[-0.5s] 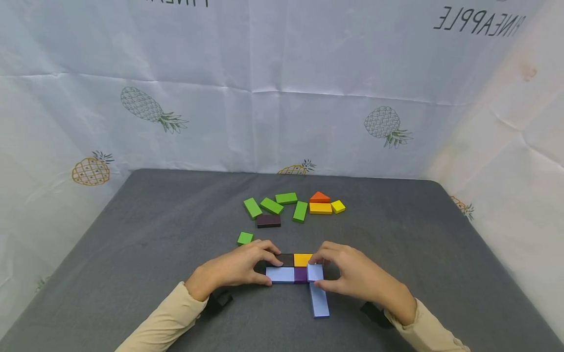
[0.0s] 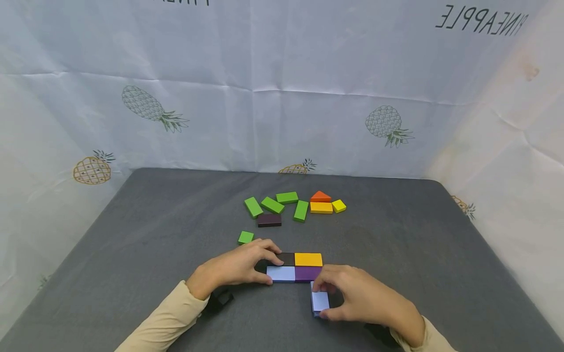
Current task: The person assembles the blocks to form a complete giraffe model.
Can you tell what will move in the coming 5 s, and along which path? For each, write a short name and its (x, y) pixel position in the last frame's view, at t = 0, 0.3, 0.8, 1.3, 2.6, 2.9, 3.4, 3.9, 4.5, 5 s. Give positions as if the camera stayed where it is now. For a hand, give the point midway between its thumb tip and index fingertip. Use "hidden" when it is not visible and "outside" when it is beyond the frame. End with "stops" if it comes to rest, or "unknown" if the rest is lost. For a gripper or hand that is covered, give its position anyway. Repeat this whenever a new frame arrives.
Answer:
light blue square block: (320, 301) (321, 309) (325, 320) (326, 325) stops
right hand: (317, 309) (319, 316) (322, 328) (322, 334) (322, 320) (316, 307) (312, 295) stops

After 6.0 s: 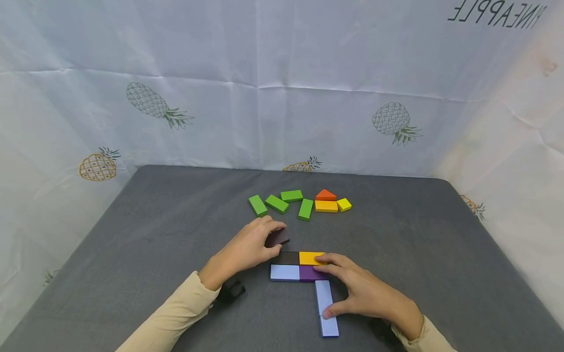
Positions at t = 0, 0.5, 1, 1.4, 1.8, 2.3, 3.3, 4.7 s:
dark brown rectangular block: (278, 238) (275, 250) (273, 263) (270, 279) (267, 290) (265, 299) (266, 308) (275, 298)
left hand: (282, 239) (281, 252) (278, 268) (275, 286) (273, 300) (269, 309) (267, 315) (276, 309)

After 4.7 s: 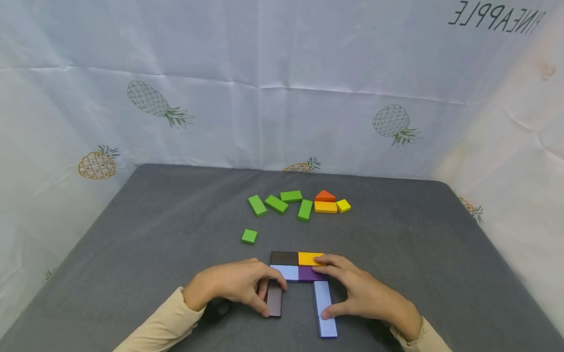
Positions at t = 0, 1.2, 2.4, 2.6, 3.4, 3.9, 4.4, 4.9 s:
green square block: (249, 237) (249, 237) (249, 238) (250, 240) (255, 252) (263, 264) (270, 277) (273, 296)
left hand: (275, 309) (270, 265) (250, 243) (250, 245) (253, 255) (262, 271) (269, 285) (272, 302)

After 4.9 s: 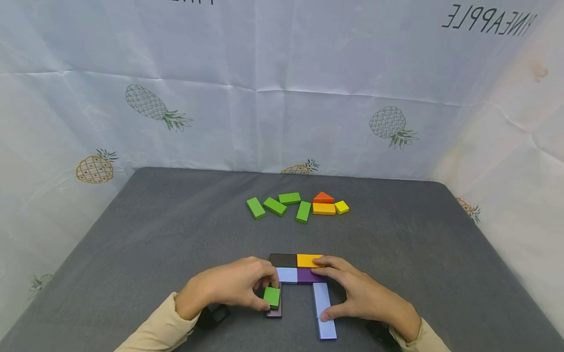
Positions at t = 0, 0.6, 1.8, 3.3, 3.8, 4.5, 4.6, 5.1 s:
green square block: (271, 297) (273, 312) (270, 329) stops
left hand: (271, 304) (274, 324) (272, 338) (279, 327) (277, 283) (283, 297) stops

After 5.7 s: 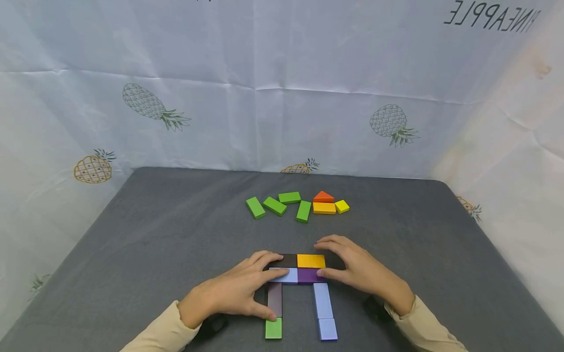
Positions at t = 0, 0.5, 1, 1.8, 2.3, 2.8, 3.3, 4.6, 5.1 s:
yellow rectangular block: (324, 208) (324, 208) (324, 208) (322, 215) (328, 221) (333, 235) (336, 247) (333, 261) (334, 263)
right hand: (316, 264) (318, 234) (318, 219) (319, 218) (323, 221) (330, 232) (331, 243) (329, 258) (330, 259)

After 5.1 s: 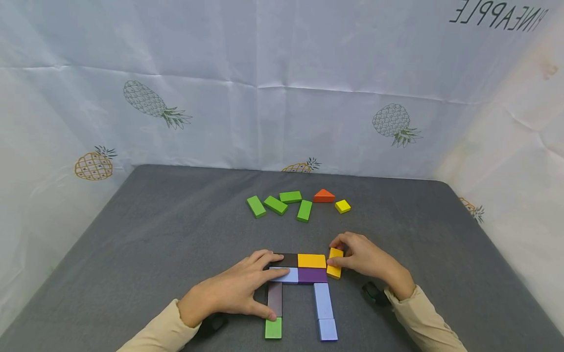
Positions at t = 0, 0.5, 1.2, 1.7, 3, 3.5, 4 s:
green rectangular block: (304, 210) (304, 210) (304, 210) (304, 210) (313, 220) (320, 220) (330, 228)
right hand: (330, 259) (330, 259) (320, 241) (311, 228) (309, 225) (316, 224) (324, 228)

